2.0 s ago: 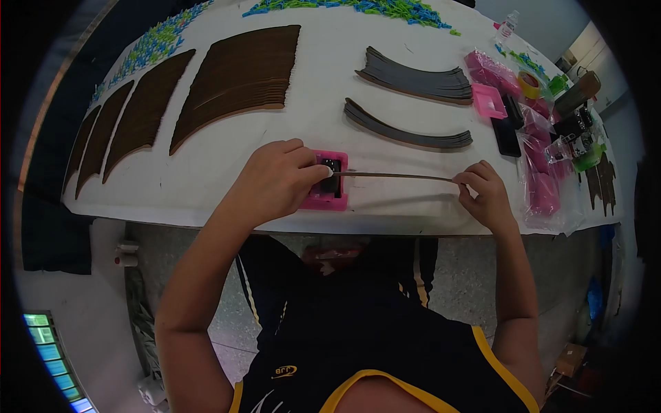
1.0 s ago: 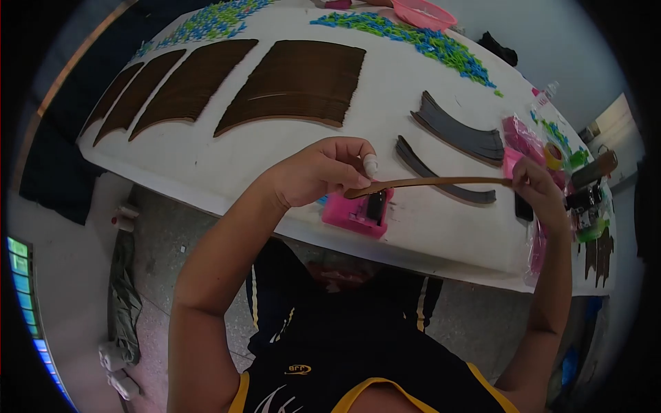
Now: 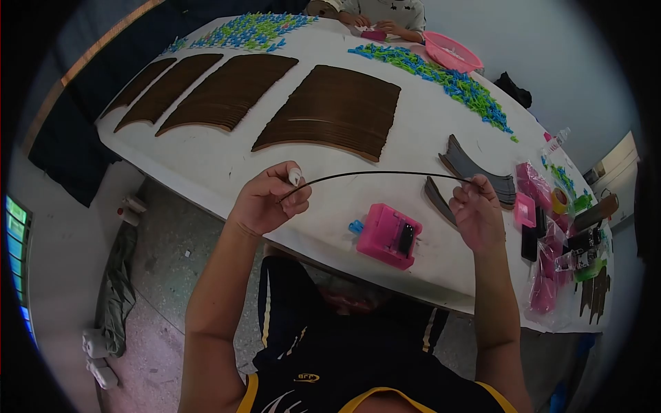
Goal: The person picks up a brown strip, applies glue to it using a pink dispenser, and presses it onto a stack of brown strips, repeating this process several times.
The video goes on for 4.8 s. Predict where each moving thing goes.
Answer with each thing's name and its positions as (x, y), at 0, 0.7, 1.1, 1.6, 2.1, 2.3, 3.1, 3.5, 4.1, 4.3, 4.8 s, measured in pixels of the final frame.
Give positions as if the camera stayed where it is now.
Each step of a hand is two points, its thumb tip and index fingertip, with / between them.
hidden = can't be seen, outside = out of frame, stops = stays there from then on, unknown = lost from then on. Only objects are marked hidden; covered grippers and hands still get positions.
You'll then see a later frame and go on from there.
curved brown leather strip: (378, 172) (315, 149) (315, 153) (316, 155) (333, 162) (334, 163) (335, 162) (330, 156) (306, 147) stops
left hand: (285, 189)/(290, 181) (288, 158)/(293, 154) (302, 185)/(304, 179) (252, 179)/(249, 175) (252, 181)/(249, 166) (256, 184)/(255, 162) (255, 184)/(254, 162) (262, 193)/(261, 179) (275, 182)/(268, 164) (275, 181)/(268, 163) (296, 187)/(293, 171)
right hand: (470, 195)/(475, 180) (377, 166)/(379, 165) (372, 176)/(378, 169) (375, 182)/(381, 174) (398, 188)/(402, 185) (399, 189)/(402, 187) (399, 188)/(401, 186) (391, 185)/(394, 182) (377, 174)/(379, 171) (376, 173)/(380, 170) (380, 183)/(382, 170)

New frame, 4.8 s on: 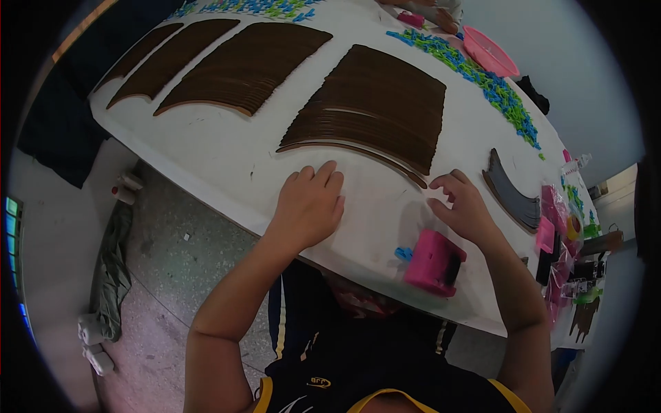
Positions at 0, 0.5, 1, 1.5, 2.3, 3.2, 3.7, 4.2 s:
left hand: (337, 198)/(334, 179) (358, 191)/(357, 169) (358, 191)/(359, 165) (357, 190)/(358, 162) (319, 186)/(306, 166) (317, 183)/(303, 163) (321, 198)/(318, 189) (400, 223)/(407, 217)
right hand: (432, 204)/(434, 187) (424, 218)/(416, 190) (426, 216)/(422, 182) (426, 217)/(423, 180) (502, 249)/(501, 242) (499, 258)/(502, 251) (502, 268)/(507, 267) (510, 268)/(513, 267)

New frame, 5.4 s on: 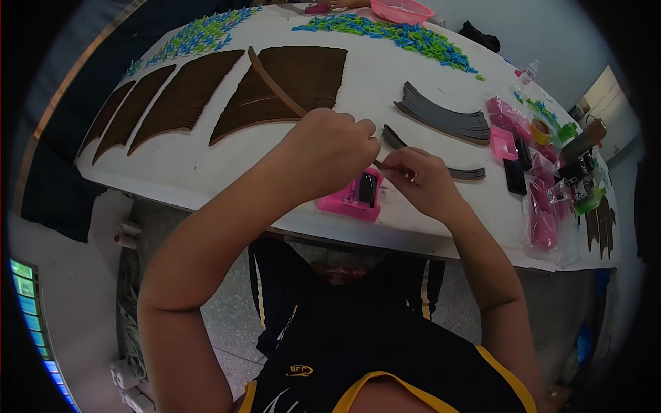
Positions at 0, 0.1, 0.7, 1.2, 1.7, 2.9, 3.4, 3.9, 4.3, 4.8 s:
curved brown leather strip: (299, 112) (305, 108) (334, 96) (307, 113) (291, 162) (410, 192) (441, 183) (465, 139) (394, 148) (345, 124)
left hand: (349, 154)/(353, 153) (351, 156)/(351, 156) (359, 162)/(352, 165) (345, 165)/(343, 168) (345, 186)/(357, 180) (352, 186)/(364, 183) (367, 184)/(380, 180) (386, 179)/(389, 168) (311, 147)/(315, 137) (253, 158)/(255, 149)
right hand: (388, 173)/(389, 167) (382, 177)/(382, 171) (370, 184)/(372, 175) (375, 184)/(368, 173) (395, 192)/(382, 185) (476, 214)/(472, 208) (503, 195)/(500, 186) (533, 128)/(528, 115) (488, 160)/(485, 156) (444, 144)/(442, 124)

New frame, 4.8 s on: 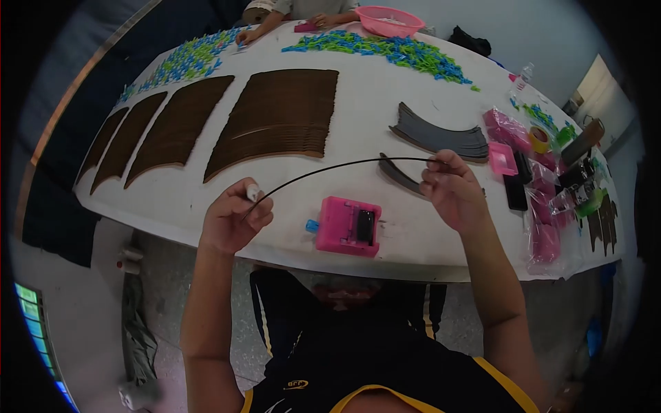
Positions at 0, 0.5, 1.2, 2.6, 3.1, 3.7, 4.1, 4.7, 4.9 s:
curved brown leather strip: (339, 165) (291, 162) (258, 168) (261, 160) stops
left hand: (246, 206)/(248, 196) (206, 205)/(209, 198) (240, 182)/(248, 178) (262, 189)/(254, 175) (262, 187)/(253, 172) (246, 197)/(237, 183) (237, 198)/(224, 188) stops
right hand: (442, 178)/(440, 157) (381, 156)/(378, 148) (320, 168)/(325, 163) (326, 184)/(324, 170) (326, 184)/(322, 165) (339, 180)/(333, 166) (414, 177)/(409, 170) (440, 199)/(437, 195) (444, 204)/(442, 199)

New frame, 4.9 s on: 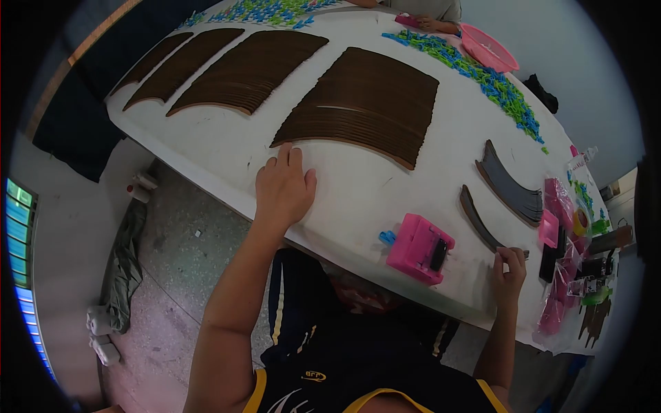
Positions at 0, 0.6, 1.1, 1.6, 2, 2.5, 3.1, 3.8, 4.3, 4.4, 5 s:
curved brown leather strip: hidden hidden hidden hidden hidden hidden (427, 199) (440, 165) (446, 162) (444, 162) (380, 211)
left hand: (309, 173)/(296, 156) (329, 185)/(326, 169) (509, 359)/(531, 358) (476, 402)/(496, 395) (459, 363)/(469, 356) (420, 301)/(439, 294) (455, 241)/(458, 239) (452, 236)/(452, 239) (449, 236)/(445, 240) (449, 236)/(444, 241) (423, 248)/(436, 250)
right hand: (499, 255)/(500, 251) (501, 261)/(504, 255) (497, 262)/(501, 254) (496, 260)/(501, 252) (500, 258)/(503, 255) (508, 258)/(512, 258) (499, 262)/(505, 258) (451, 254)/(455, 248) (444, 254)/(448, 245) (444, 254)/(448, 245) (458, 263)/(454, 255)

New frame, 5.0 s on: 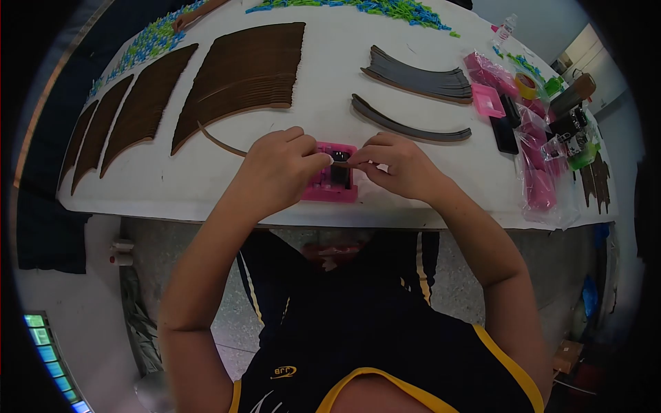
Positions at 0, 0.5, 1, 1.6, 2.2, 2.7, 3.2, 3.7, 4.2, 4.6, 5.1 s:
curved brown leather strip: (246, 155) (250, 159) (354, 166) (395, 169) (444, 124) (391, 125) (308, 101) (238, 108) (225, 128) stops
left hand: (308, 168)/(321, 162) (312, 170)/(327, 163) (322, 169)/(333, 164) (321, 167)/(337, 164) (353, 162)/(365, 151) (301, 135)/(307, 120) (220, 151)/(222, 141) (183, 160)/(181, 151) (211, 147)/(215, 143) (223, 165)/(221, 157) (224, 160)/(217, 150)
right hand: (367, 167)/(352, 160) (371, 169)/(357, 162) (438, 179)/(431, 172) (463, 184)/(460, 178) (525, 117)/(517, 104) (489, 127)/(489, 123) (449, 120)/(437, 103) (323, 89)/(321, 82) (291, 116)/(294, 112) (292, 123)/(293, 116) (299, 129)/(297, 127)

